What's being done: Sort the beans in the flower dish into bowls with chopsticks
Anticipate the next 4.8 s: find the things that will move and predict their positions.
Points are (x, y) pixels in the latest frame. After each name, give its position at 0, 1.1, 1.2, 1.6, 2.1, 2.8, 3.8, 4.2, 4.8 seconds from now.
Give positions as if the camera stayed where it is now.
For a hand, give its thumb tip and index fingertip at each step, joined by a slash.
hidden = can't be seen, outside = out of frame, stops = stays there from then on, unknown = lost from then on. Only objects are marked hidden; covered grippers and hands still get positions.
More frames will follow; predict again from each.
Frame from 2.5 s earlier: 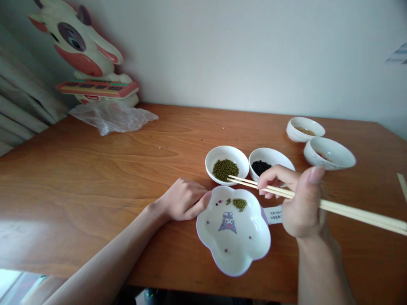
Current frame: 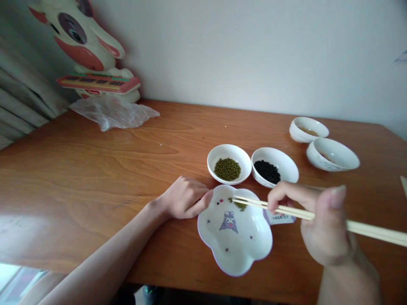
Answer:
pair of wooden chopsticks: (315, 217) (326, 226) (332, 224) (333, 205) (322, 222) (307, 222) (318, 211) (322, 211) (305, 227)
right hand: (333, 196)/(275, 219) (378, 215)/(290, 227) (400, 217)/(293, 222) (399, 181)/(290, 198) (393, 206)/(290, 218) (308, 199)/(266, 220) (394, 203)/(290, 204) (393, 193)/(293, 202) (305, 205)/(264, 222)

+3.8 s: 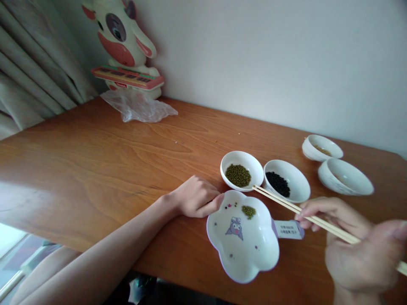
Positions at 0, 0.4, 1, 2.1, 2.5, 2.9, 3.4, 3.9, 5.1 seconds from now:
pair of wooden chopsticks: (334, 230) (339, 231) (319, 244) (317, 242) (333, 234) (325, 230) (320, 239) (317, 238) (327, 245)
right hand: outside/(303, 219) outside/(308, 218) (322, 223)/(273, 233) (316, 217)/(271, 233) outside/(309, 229) (404, 228)/(297, 223) (324, 218)/(272, 229) (312, 210)/(269, 227) (330, 220)/(275, 232)

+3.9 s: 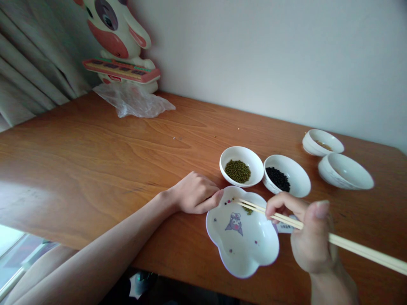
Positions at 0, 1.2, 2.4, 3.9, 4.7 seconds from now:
pair of wooden chopsticks: (319, 233) (329, 240) (355, 255) (370, 250) (362, 251)
right hand: (314, 206)/(269, 222) (333, 215)/(275, 227) (397, 247)/(307, 247) outside/(301, 231) (406, 239)/(309, 231)

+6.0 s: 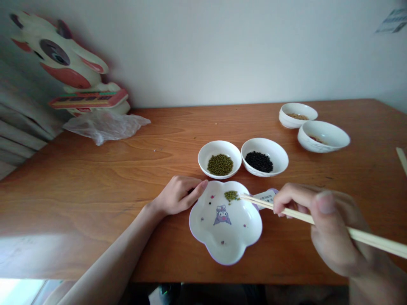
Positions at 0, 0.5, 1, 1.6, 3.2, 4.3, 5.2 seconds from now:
pair of wooden chopsticks: (324, 224) (327, 193) (312, 191) (329, 197) (322, 223) (282, 204) (297, 201)
left hand: (205, 186)/(194, 198) (195, 205)/(180, 211) (196, 205)/(186, 214) (198, 200)/(187, 210) (203, 191)/(191, 201) (204, 190)/(195, 201) (204, 190)/(195, 201)
right hand: (309, 200)/(280, 220) (324, 163)/(297, 195) (307, 163)/(295, 191) (346, 158)/(320, 196) (296, 201)/(290, 239) (254, 186)/(251, 207) (277, 177)/(262, 207)

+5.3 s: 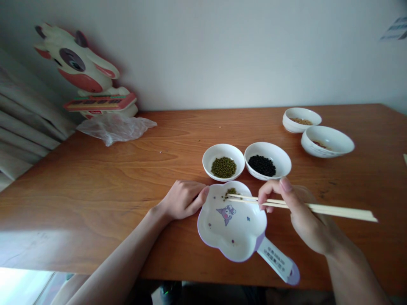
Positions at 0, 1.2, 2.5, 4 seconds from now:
pair of wooden chopsticks: (299, 206) (298, 210) (297, 214) (329, 214)
right hand: (280, 182)/(264, 211) (272, 188)/(261, 212) (269, 192)/(258, 213) (291, 189)/(281, 206)

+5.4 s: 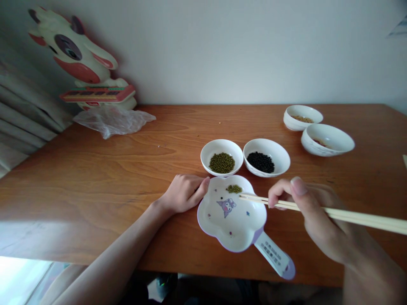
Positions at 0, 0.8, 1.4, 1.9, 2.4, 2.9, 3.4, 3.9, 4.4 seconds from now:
pair of wooden chopsticks: (319, 211) (321, 208) (322, 207) (318, 204) (330, 205) (326, 207) (323, 206) (327, 202) (320, 186)
right hand: (287, 186)/(277, 206) (309, 178)/(281, 210) (309, 179)/(277, 212) (306, 175)/(275, 209) (328, 173)/(282, 207) (307, 177)/(278, 210) (300, 177)/(277, 211) (343, 171)/(284, 205) (327, 151)/(268, 179)

